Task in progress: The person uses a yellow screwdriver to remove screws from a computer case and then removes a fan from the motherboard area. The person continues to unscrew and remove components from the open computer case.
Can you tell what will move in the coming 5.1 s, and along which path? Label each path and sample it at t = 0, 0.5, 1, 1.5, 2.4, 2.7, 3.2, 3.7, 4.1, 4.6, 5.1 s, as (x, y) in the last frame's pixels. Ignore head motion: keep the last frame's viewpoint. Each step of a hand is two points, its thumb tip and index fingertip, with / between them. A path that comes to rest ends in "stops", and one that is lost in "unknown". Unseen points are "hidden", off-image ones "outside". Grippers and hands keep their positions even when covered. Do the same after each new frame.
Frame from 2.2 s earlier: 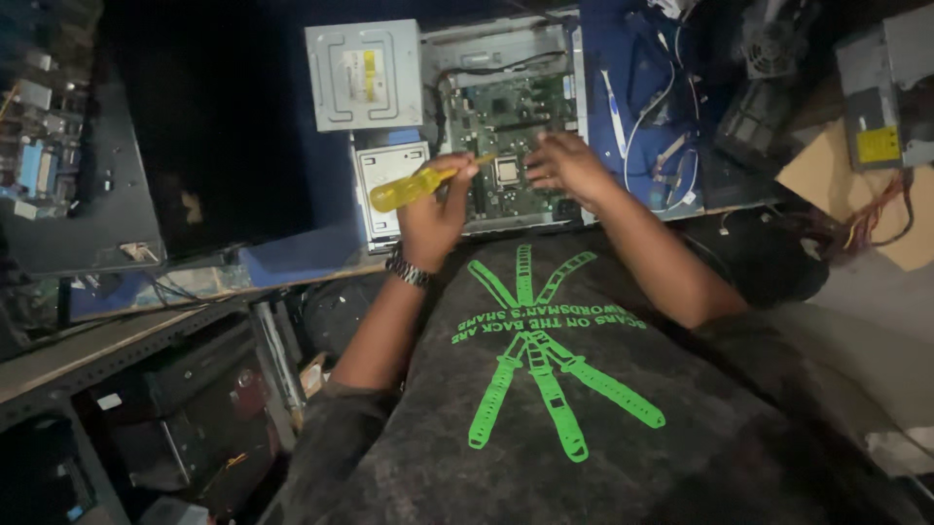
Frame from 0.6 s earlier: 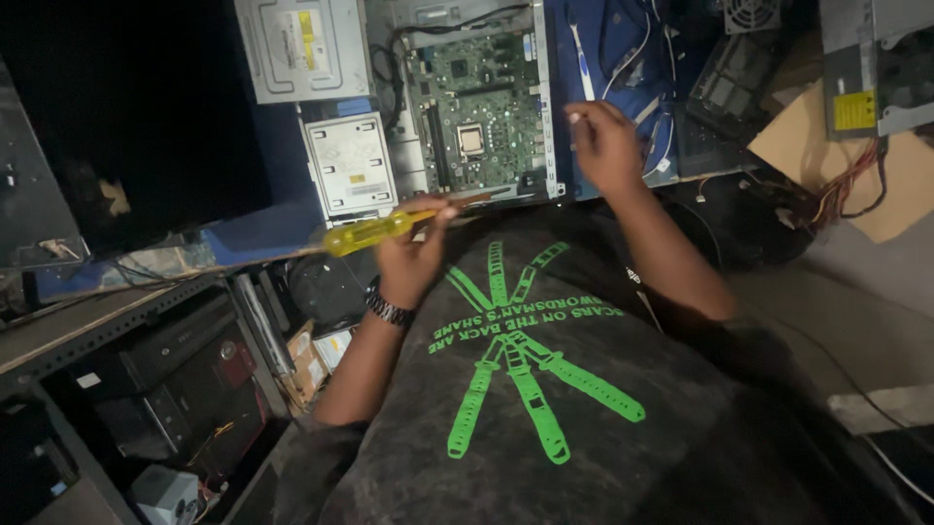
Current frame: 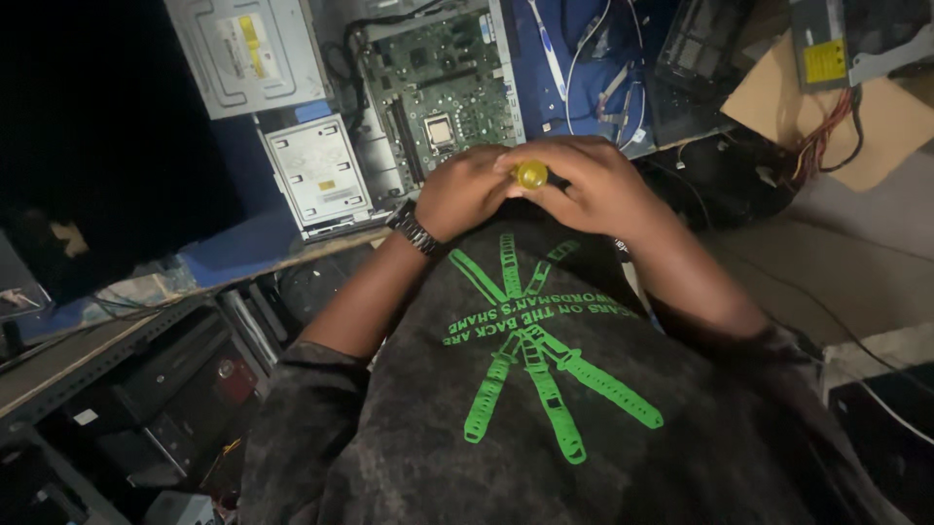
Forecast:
yellow screwdriver: (530, 174) (525, 172) (527, 176) (532, 190) (494, 185) (510, 194) (514, 193) (527, 179) (524, 176) (527, 184) (501, 190)
left hand: (517, 188)/(517, 168) (508, 178)/(513, 163) (509, 183)/(517, 166) (515, 188)/(516, 172) (492, 190)/(495, 168) (499, 192)/(509, 180) (507, 194)/(518, 175) (510, 182)/(520, 174) (511, 183)/(515, 175) (499, 178)/(504, 166) (490, 184)/(498, 171)
right hand: (514, 194)/(505, 161) (509, 187)/(502, 159) (512, 193)/(502, 167) (514, 207)/(504, 183) (478, 175)/(493, 208) (489, 179)/(504, 209) (490, 187)/(505, 216) (514, 169)/(514, 192) (491, 176)/(518, 197) (489, 182)/(509, 184) (519, 188)/(502, 174)

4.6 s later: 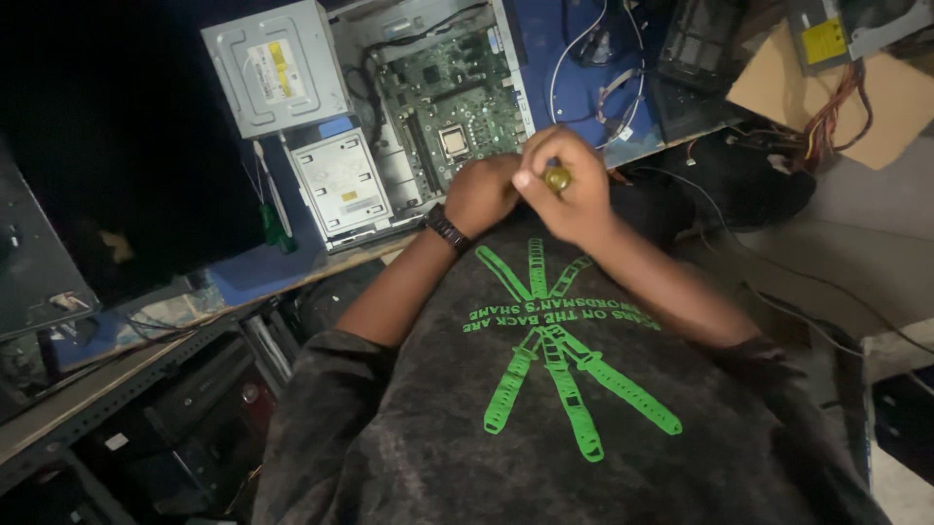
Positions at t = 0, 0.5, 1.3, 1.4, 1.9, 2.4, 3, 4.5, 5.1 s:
yellow screwdriver: (555, 179) (531, 187) (422, 275) (416, 273) (407, 255) (435, 216) (429, 203) (552, 200) (548, 185)
left hand: (525, 180)/(529, 169) (516, 187)/(524, 174) (478, 246)/(472, 235) (473, 245)/(464, 236) (454, 233)/(446, 221) (472, 209)/(473, 201) (469, 201)/(472, 194) (535, 200)/(540, 180) (534, 196)/(532, 182)
right hand: (524, 173)/(541, 176) (554, 174)/(534, 167) (542, 177)/(530, 189) (539, 179)/(528, 190) (582, 199)/(572, 210) (586, 195)/(575, 204) (589, 198)/(577, 205) (547, 212)/(544, 177) (543, 200)/(538, 167)

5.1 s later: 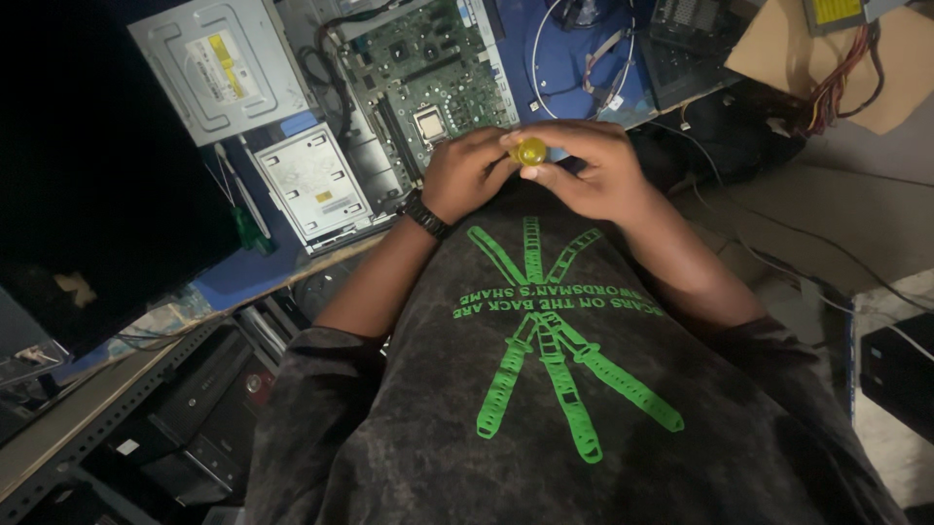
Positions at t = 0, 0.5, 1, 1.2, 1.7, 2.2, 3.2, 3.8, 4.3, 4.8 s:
yellow screwdriver: (530, 150) (534, 149) (557, 174) (646, 210) (701, 212) (684, 189) (717, 193) (696, 86) outside outside
left hand: (517, 159)/(515, 145) (520, 160)/(515, 142) (486, 152)/(492, 135) (470, 154)/(476, 144) (478, 153)/(485, 147) (489, 153)/(493, 145) (539, 74)/(540, 77) (572, 112)/(589, 88) (502, 30)/(511, 15) (506, 27)/(517, 15)
right hand: (525, 168)/(517, 134) (531, 164)/(520, 132) (562, 189)/(550, 156) (667, 230)/(662, 198) (755, 240)/(773, 206) (722, 214)/(725, 179) (745, 215)/(752, 185) (735, 91)/(780, 42) (524, 10)/outside (524, 8)/outside

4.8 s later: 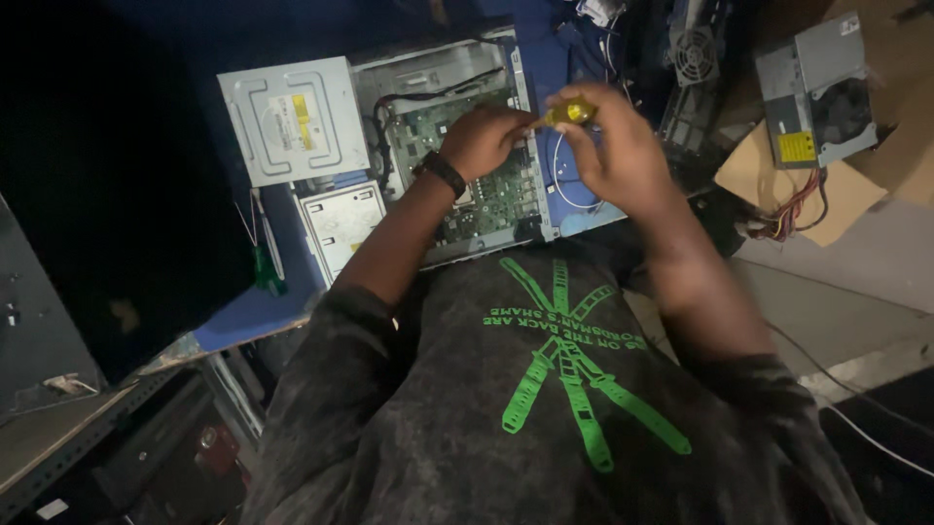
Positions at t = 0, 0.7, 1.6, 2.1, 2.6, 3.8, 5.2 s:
yellow screwdriver: (566, 114) (559, 117) (553, 124) (555, 109) (552, 101) (532, 95) (389, 207)
left hand: (526, 129)/(536, 121) (528, 132)/(536, 123) (544, 139)/(545, 135) (549, 126)/(555, 120) (544, 113)/(535, 104) (509, 128)/(524, 117) (447, 181)/(425, 191)
right hand: (566, 125)/(571, 91) (552, 130)/(558, 94) (553, 93)/(572, 138) (564, 64)/(564, 121) (565, 63)/(547, 98) (542, 56)/(532, 104) (542, 156)/(527, 157)

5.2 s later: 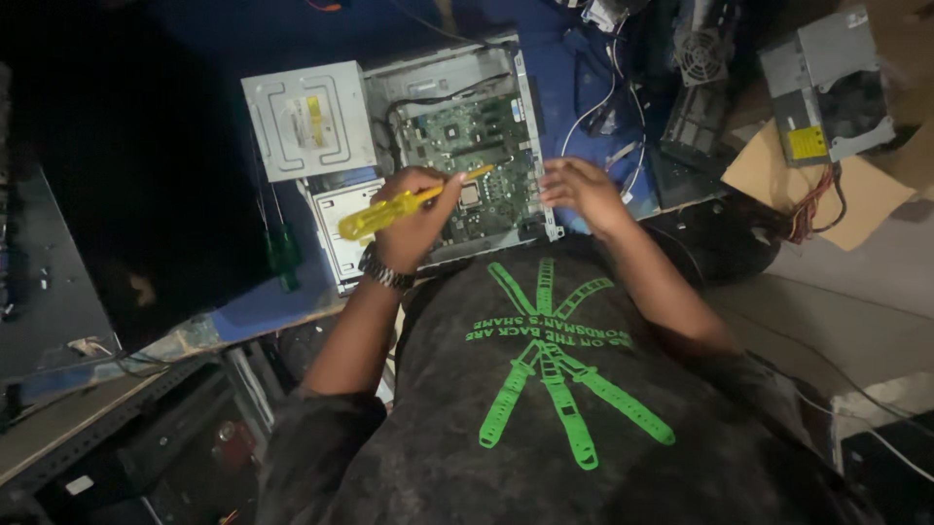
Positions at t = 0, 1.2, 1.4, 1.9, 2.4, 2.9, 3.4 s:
yellow screwdriver: (404, 206) (342, 267) (338, 263) (359, 221) (433, 90) (442, 71) (447, 73)
left hand: (461, 180)/(440, 190) (384, 241)/(381, 241) (377, 234)/(373, 231) (393, 196)/(385, 187) (438, 112)/(434, 93) (440, 101)/(438, 74) (444, 97)/(442, 77)
right hand: (560, 160)/(545, 162) (586, 151)/(585, 152) (585, 150)/(585, 151) (558, 124)/(562, 115) (413, 120)/(400, 78) (424, 93)/(422, 64) (428, 94)/(426, 69)

